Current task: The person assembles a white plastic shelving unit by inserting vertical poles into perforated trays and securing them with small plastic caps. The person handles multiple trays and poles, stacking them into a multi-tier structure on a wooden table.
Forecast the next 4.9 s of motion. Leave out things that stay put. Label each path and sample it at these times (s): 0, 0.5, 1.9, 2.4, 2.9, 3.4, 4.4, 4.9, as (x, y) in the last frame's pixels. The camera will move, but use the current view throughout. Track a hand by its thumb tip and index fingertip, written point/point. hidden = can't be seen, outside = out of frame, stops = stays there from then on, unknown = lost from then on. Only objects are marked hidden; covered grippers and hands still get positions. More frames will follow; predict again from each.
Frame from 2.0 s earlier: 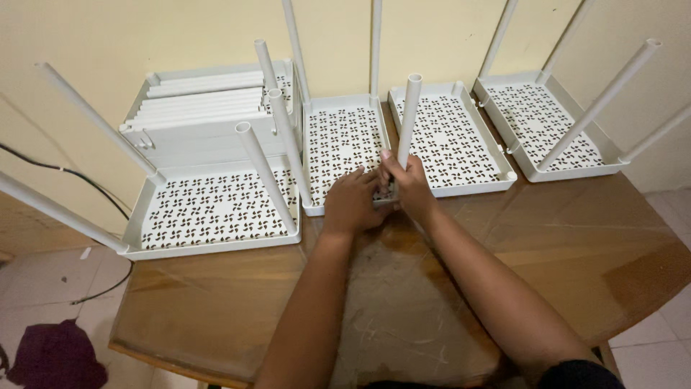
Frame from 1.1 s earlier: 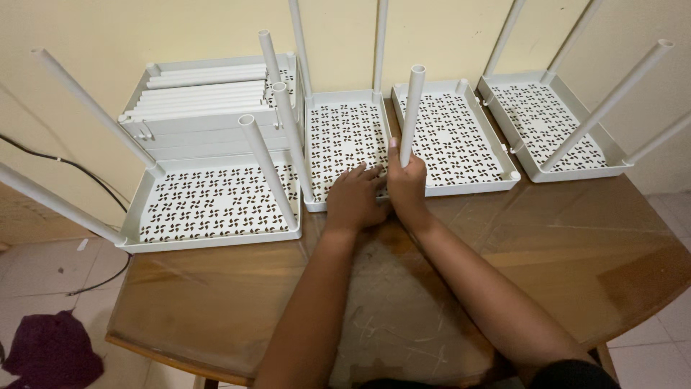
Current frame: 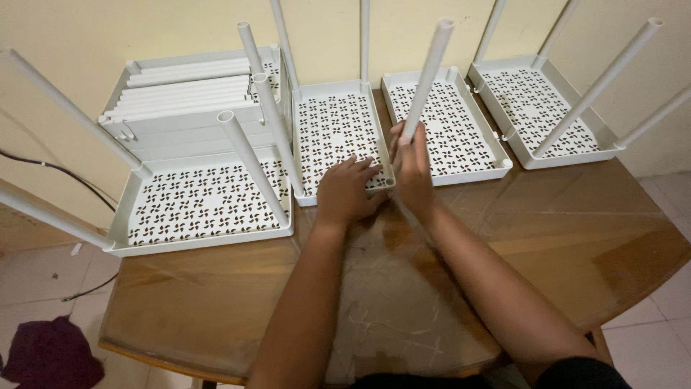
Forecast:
white perforated tray with poles: (338, 139) (341, 140) (341, 140) (340, 143) (342, 143) (354, 140) (351, 142) (353, 146)
white plastic pole: (423, 86) (460, 69) hidden hidden hidden hidden (415, 137) (415, 137)
white plastic pole: (281, 136) (281, 136) (281, 136) (281, 136) (281, 136) (281, 136) (297, 137) (299, 139)
left hand: (389, 195)/(379, 167) (391, 197)/(377, 170) (390, 198)/(376, 169) (382, 200)/(375, 177) (368, 199)/(364, 188) (375, 192)/(376, 186) (287, 157)/(329, 142) (279, 160)/(338, 159)
right hand: (401, 138)/(393, 136) (437, 124)/(430, 110) (410, 143)/(410, 142) (369, 160)/(366, 160) (368, 168)/(370, 170) (375, 163)/(383, 170) (327, 186)/(322, 163) (318, 185)/(312, 171)

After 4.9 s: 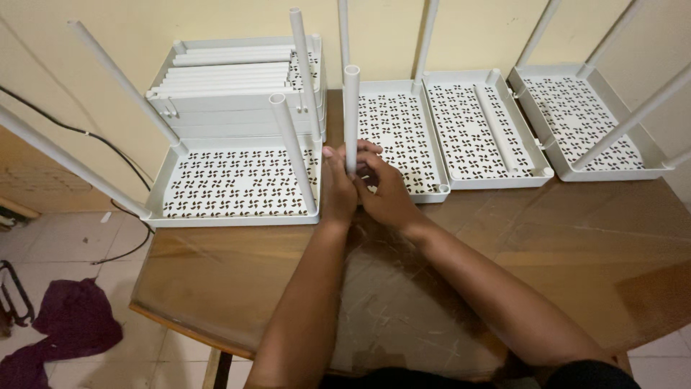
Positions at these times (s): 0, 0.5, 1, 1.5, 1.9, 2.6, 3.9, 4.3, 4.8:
white perforated tray with poles: (392, 140) (389, 140) (391, 138) (390, 137) (390, 137) (395, 135) (399, 137) (373, 121) (367, 107)
white plastic pole: (351, 128) (346, 127) (348, 126) (344, 128) (355, 120) (357, 122) (396, 82) (476, 48) (529, 85)
left hand: (319, 149)/(375, 152) (306, 152)/(366, 137) (329, 140)/(361, 141) (300, 145)/(324, 112) (299, 144)/(325, 104) (286, 151)/(327, 96) (340, 138)/(355, 130) (364, 131)/(359, 109) (414, 165)/(382, 105)
right hand: (352, 177)/(348, 162) (345, 174)/(344, 166) (342, 164)/(337, 160) (371, 145)/(349, 150) (346, 159)/(348, 152) (338, 160)/(336, 165) (362, 130)/(361, 143) (422, 85)/(411, 120) (475, 74)/(458, 118)

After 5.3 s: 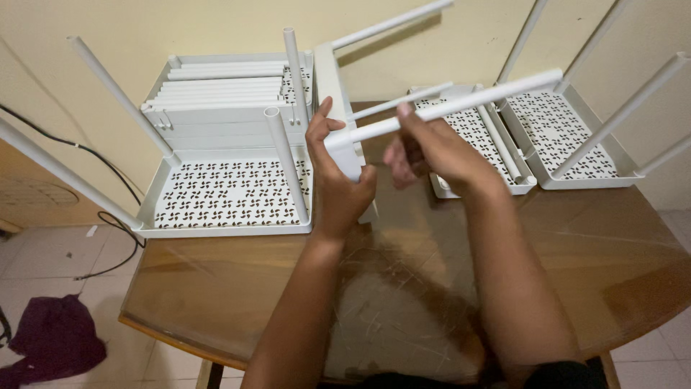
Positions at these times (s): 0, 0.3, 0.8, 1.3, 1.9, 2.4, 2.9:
white plastic pole: (448, 108) (466, 127) (464, 145) (457, 155) (451, 157) stops
left hand: (369, 157)/(341, 125) (371, 164)/(348, 128) (373, 155)/(357, 140) (370, 162)/(365, 148) (366, 157)/(352, 149) stops
right hand: (398, 109)/(390, 156) (410, 142)/(416, 151) (363, 165)/(373, 149) (370, 176)/(371, 165) (360, 175)/(381, 171) (361, 175)/(374, 154) (365, 175)/(381, 159)

